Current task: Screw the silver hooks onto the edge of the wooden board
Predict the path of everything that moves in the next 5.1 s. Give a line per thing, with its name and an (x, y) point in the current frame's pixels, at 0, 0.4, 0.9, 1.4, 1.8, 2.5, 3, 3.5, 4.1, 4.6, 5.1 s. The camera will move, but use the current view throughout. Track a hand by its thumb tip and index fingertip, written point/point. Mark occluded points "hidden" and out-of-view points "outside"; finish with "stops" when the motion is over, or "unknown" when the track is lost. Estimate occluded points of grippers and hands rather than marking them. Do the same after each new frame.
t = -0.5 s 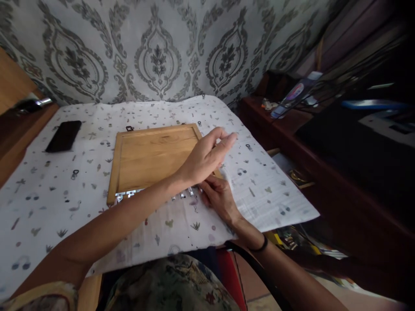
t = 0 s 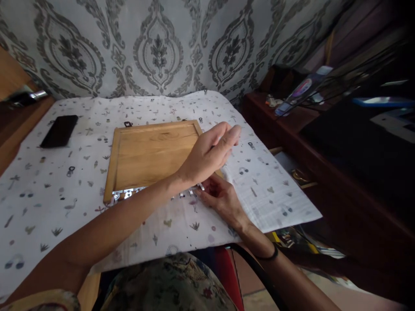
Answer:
left hand: (245, 124)/(229, 147) (230, 130)/(225, 143) (247, 119)/(232, 146) (243, 121)/(231, 142) (242, 127)/(235, 141) (239, 129)/(233, 144) (225, 138)/(230, 138) (224, 137)/(229, 139) (237, 138)/(242, 141) (235, 141)/(240, 143) (232, 131)/(232, 142)
right hand: (195, 188)/(197, 182) (195, 178)/(191, 182) (195, 190)/(201, 184) (197, 189)/(201, 194) stops

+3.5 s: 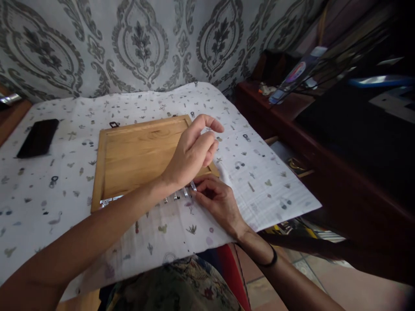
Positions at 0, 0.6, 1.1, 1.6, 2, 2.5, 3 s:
yellow-handled screwdriver: (203, 149) hidden hidden hidden hidden (209, 159) (209, 160)
left hand: (215, 132)/(221, 135) (229, 132)/(234, 136) (227, 136)/(232, 138) (222, 125)/(223, 138) (232, 125)/(224, 142) (226, 124)/(218, 145) (236, 131)/(222, 151)

